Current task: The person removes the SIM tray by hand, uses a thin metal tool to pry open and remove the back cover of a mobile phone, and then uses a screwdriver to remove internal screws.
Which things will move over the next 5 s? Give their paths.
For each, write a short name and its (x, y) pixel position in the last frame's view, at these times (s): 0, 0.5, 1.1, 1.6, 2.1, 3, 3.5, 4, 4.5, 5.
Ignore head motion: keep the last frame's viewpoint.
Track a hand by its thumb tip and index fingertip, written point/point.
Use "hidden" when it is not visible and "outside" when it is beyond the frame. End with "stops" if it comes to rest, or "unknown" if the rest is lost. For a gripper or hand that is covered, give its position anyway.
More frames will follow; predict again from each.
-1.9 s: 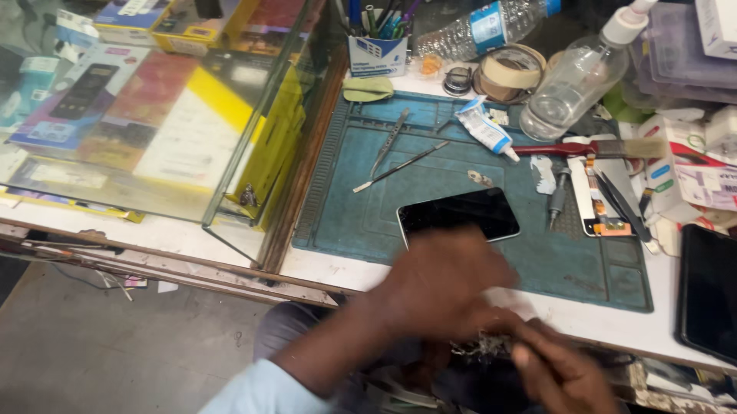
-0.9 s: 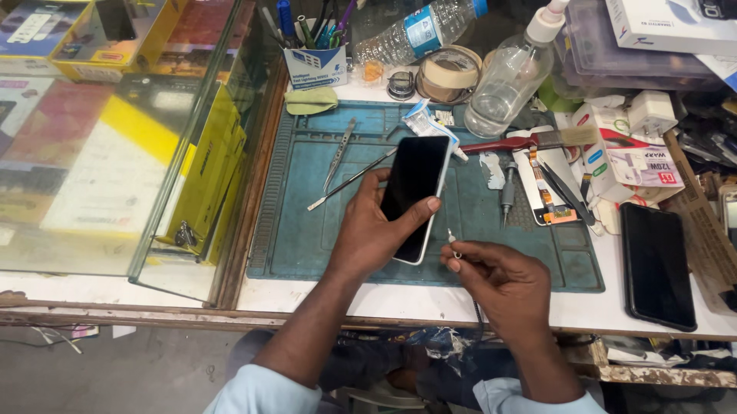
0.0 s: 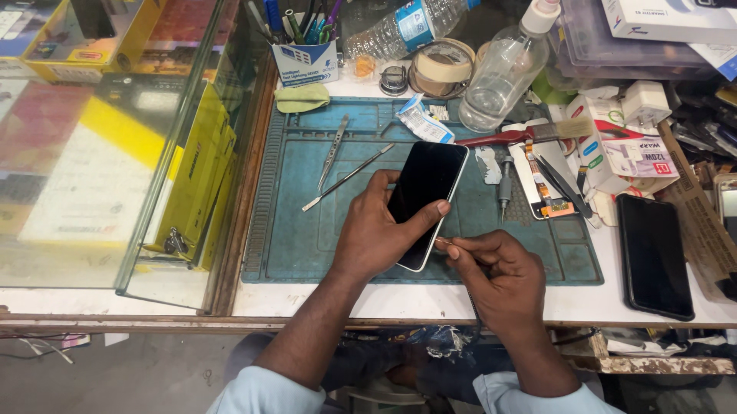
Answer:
white smartphone with black screen: (425, 205) (428, 208) (422, 203) (424, 202) (421, 201) (410, 196) (412, 198) (431, 220) (443, 212) (443, 209)
small white SIM tray: hidden hidden hidden hidden (435, 243) (440, 242) (532, 242) stops
left hand: (447, 207)/(408, 184) (452, 217)/(407, 185) (446, 208)/(400, 177) (444, 211)/(400, 179) (447, 214)/(399, 176) (441, 205)/(387, 171) (439, 200)/(391, 168) (427, 207)/(420, 190) (371, 171)/(408, 189) (405, 217)/(417, 174)
right hand: (454, 251)/(458, 245) (449, 253)/(450, 249) (530, 247)/(530, 236) (500, 314)/(486, 307) (442, 252)/(437, 248) (453, 245)/(448, 244) (548, 244)/(551, 239) (478, 240)/(499, 186) (470, 219)/(473, 207) (477, 208)/(460, 196)

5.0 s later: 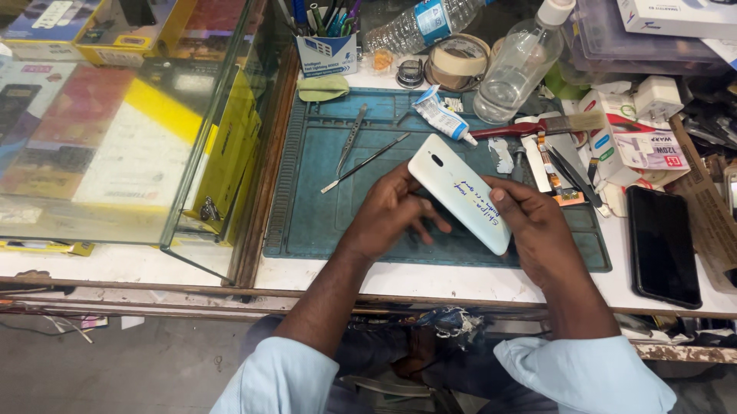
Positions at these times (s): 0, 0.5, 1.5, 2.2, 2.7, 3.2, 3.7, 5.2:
white smartphone with black screen: (461, 193) (461, 197) (458, 217) (439, 185) (430, 187) (434, 189) (438, 195) (434, 219)
left hand: (426, 198)/(437, 160) (447, 200)/(428, 139) (445, 188)/(458, 172) (438, 194)/(408, 137) (455, 199)/(400, 128) (459, 201)/(402, 129) (461, 210)/(414, 129) (462, 227)/(442, 194)
right hand: (494, 192)/(477, 182) (486, 199)/(465, 192) (504, 212)/(504, 197) (458, 234)/(471, 176) (450, 252)/(456, 180) (448, 248)/(446, 196) (450, 242)/(444, 220) (367, 168)/(364, 159)

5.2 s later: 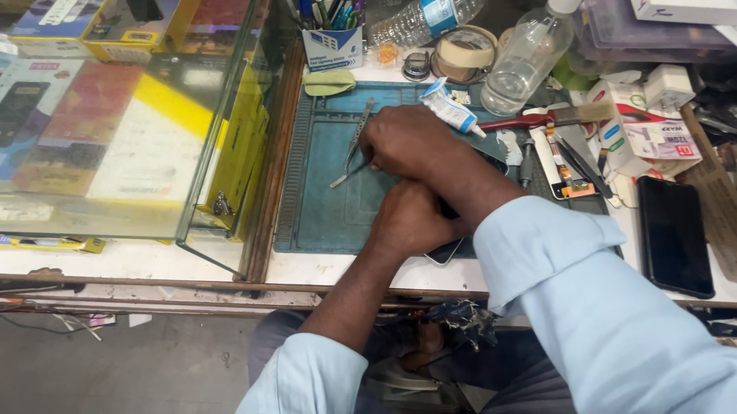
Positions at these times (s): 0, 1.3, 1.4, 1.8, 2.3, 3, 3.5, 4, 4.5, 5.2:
white smartphone with black screen: (447, 219) (449, 189) (448, 188) (442, 186) (444, 190) (445, 190) (445, 190) (446, 190) (444, 192) (449, 198)
thin metal pry tool: (366, 164) (512, 230) (508, 228) (562, 228) (578, 244) (580, 239) (568, 231) (540, 221) (499, 186) (511, 163)
left hand: (476, 227)/(455, 193) (444, 157)/(405, 107) (457, 153)/(434, 117) (439, 149)/(417, 150) (442, 154)/(418, 158) (446, 153)/(423, 158) (447, 153)/(423, 157) (447, 148)/(428, 152) (436, 168)/(429, 154) (451, 175)/(422, 163)
right hand: (378, 167)/(374, 158) (468, 222)/(489, 211) (466, 223)/(485, 211) (528, 206)/(530, 182) (514, 222)/(522, 213) (503, 220)/(508, 214) (493, 208)/(505, 207) (476, 195)/(482, 188) (450, 166)/(456, 159) (448, 147)/(456, 149)

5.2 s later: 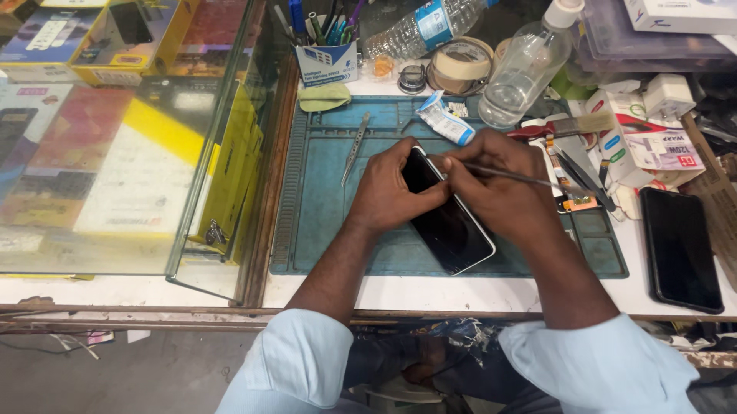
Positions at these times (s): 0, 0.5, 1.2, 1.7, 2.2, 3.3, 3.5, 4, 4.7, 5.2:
white smartphone with black screen: (447, 209) (448, 221) (440, 247) (446, 248) (451, 249) (441, 229) (438, 230) (441, 230) (448, 232) (452, 234)
thin metal pry tool: (509, 176) (490, 187) (533, 237) (549, 236) (552, 237) (549, 254) (551, 252) (544, 255) (508, 256) (532, 164)
left hand: (448, 186)/(418, 173) (448, 200)/(422, 182) (467, 226)/(447, 201) (482, 243)/(480, 197) (486, 263)/(415, 187) (462, 238)/(439, 158) (460, 237)/(437, 160) (467, 239)/(439, 154) (476, 227)/(443, 169) (482, 229)/(452, 169)
right hand: (444, 159)/(453, 160) (447, 174)/(461, 170) (475, 199)/(481, 204) (491, 211)/(490, 207) (496, 211)/(492, 203) (498, 217)/(492, 203) (498, 217)/(492, 205) (492, 220)/(488, 210) (480, 219)/(485, 213) (496, 183)/(495, 186)

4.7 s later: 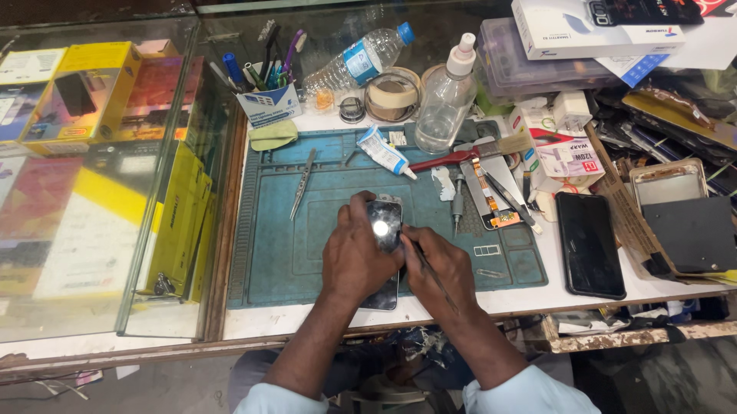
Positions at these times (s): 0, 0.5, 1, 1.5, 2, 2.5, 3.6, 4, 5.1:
white smartphone with black screen: (380, 253) (382, 255) (384, 257) (382, 258) (385, 260) (385, 260) (387, 261) (385, 261) (369, 243)
thin metal pry tool: (430, 269) (443, 187) (467, 176) (455, 232) (437, 274) (431, 269) (447, 274) (459, 256) (478, 255)
left hand: (403, 246)/(370, 198) (407, 248)/(377, 198) (407, 250)/(378, 199) (406, 247)/(380, 198) (410, 245)/(381, 198) (412, 242)/(385, 197) (410, 255)/(377, 199) (409, 255)/(377, 203) (382, 269)/(396, 197)
right hand: (404, 240)/(408, 234) (414, 206)/(416, 208) (423, 204)/(418, 207) (417, 226)/(416, 214) (415, 243)/(416, 225) (407, 241)/(418, 236) (418, 235)/(424, 232) (419, 231)/(425, 230) (436, 233)/(438, 230)

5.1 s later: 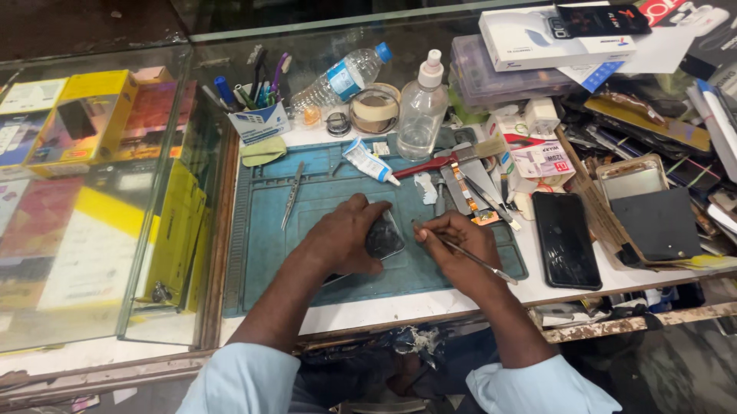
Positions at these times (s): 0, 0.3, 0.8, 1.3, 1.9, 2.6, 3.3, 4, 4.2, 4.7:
thin metal pry tool: (464, 253) (463, 270) (461, 280) (450, 278) (431, 268) (447, 238) (461, 268) (393, 235) (391, 238) (401, 226)
left hand: (374, 271)/(384, 203) (384, 276)/(387, 217) (398, 274)/(390, 220) (397, 283)/(394, 228) (396, 284)/(391, 232) (394, 282)/(395, 230) (375, 295)/(399, 238) (360, 294)/(390, 259) (356, 294)/(379, 244) (391, 298)/(327, 204)
right hand: (423, 234)/(425, 231) (421, 248)/(422, 239) (418, 253)/(417, 248) (413, 247)/(415, 243) (405, 246)/(409, 241) (408, 241)/(411, 234) (413, 257)/(418, 252) (381, 212)/(387, 203) (378, 211)/(385, 206) (395, 211)/(397, 202)

